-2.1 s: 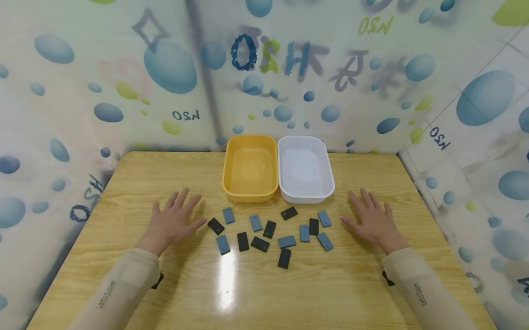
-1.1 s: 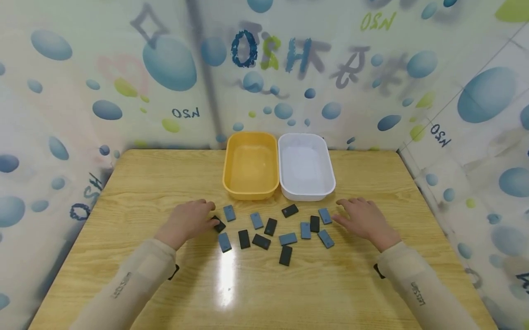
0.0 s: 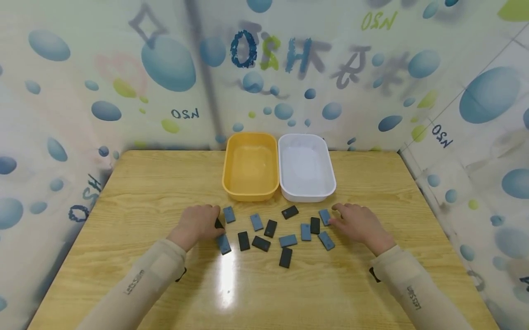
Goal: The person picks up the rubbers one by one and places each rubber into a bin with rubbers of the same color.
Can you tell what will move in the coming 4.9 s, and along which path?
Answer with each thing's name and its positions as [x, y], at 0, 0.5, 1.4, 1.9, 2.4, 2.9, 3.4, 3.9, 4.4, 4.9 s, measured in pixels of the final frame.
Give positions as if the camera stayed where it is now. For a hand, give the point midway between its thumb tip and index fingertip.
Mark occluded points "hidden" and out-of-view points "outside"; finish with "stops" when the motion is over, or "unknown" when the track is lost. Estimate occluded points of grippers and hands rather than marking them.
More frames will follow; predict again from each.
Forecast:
black rectangular rubber: [218, 224] [215, 221] [226, 196] [234, 182] [240, 179] [240, 182] stops
left hand: [214, 227] [212, 227] [223, 198] [231, 185] [236, 183] [235, 186] [236, 186] [233, 185] [233, 184] [239, 182]
right hand: [327, 215] [327, 215] [323, 218] [318, 219] [315, 221] [309, 223] [305, 224] [304, 225] [304, 225] [312, 221]

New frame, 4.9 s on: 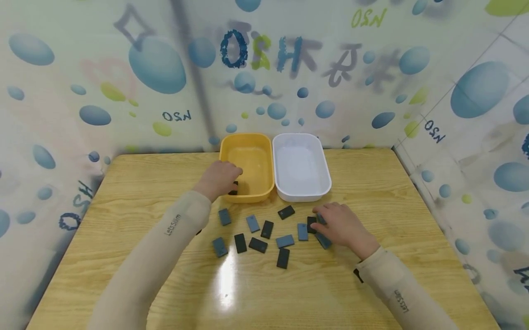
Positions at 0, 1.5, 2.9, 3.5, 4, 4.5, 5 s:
blue rectangular rubber: [321, 218] [321, 218] [321, 216] [324, 216] [325, 216] [318, 215] [313, 207]
left hand: [234, 184] [214, 214] [217, 217] stops
right hand: [308, 220] [315, 216] [315, 217] [317, 217] [317, 218] [310, 217] [306, 209]

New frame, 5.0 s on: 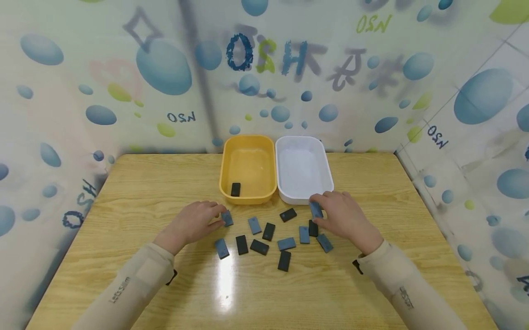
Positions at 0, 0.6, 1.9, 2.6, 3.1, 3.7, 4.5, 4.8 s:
blue rectangular rubber: [316, 210] [308, 193] [291, 181] [286, 185] stops
right hand: [308, 212] [302, 195] [283, 185] [280, 187] [279, 187] [280, 185] [300, 188] [305, 192]

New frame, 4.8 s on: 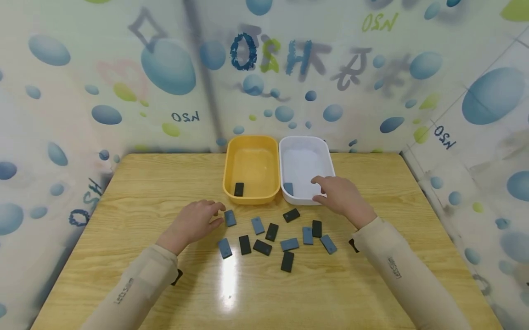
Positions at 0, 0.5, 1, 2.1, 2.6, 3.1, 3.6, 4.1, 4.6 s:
black rectangular rubber: [245, 245] [245, 245] [245, 245] [246, 245] [245, 245] [244, 242] [247, 237] [250, 230] [253, 218]
left hand: [219, 218] [223, 220] [234, 230] [243, 247] [244, 247] [244, 243] [247, 239] [249, 232] [252, 220]
right hand: [309, 192] [304, 202] [297, 211] [293, 224] [293, 225] stops

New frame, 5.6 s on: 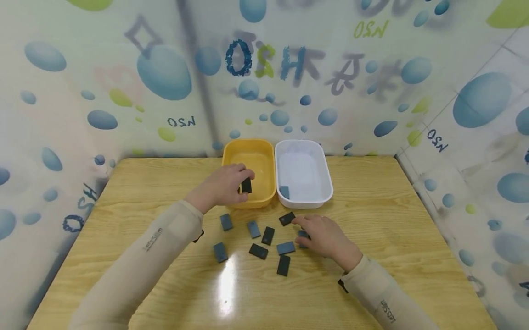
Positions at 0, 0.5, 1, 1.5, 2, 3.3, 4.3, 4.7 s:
left hand: [246, 187] [243, 185] [242, 190] [242, 193] [242, 192] [246, 187] [219, 216] [212, 220]
right hand: [290, 232] [290, 233] [290, 232] [290, 232] [290, 233] [291, 233] [284, 235] [279, 235]

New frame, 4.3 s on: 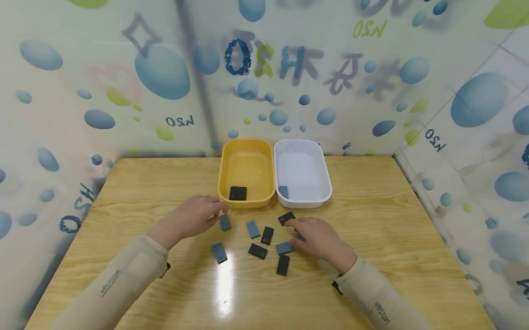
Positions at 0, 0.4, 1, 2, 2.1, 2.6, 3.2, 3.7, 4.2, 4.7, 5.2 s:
blue rectangular rubber: [253, 229] [253, 229] [253, 229] [253, 229] [253, 229] [249, 226] [250, 226] [253, 222] [265, 214] [281, 200] [296, 184]
left hand: [218, 216] [211, 220] [209, 220] [208, 224] [209, 224] [211, 225] [212, 227] [214, 229] [218, 230] [226, 229] [233, 231]
right hand: [283, 234] [278, 234] [258, 231] [244, 230] [244, 230] [245, 228] [246, 226] [249, 223] [259, 213] [275, 199] [292, 183]

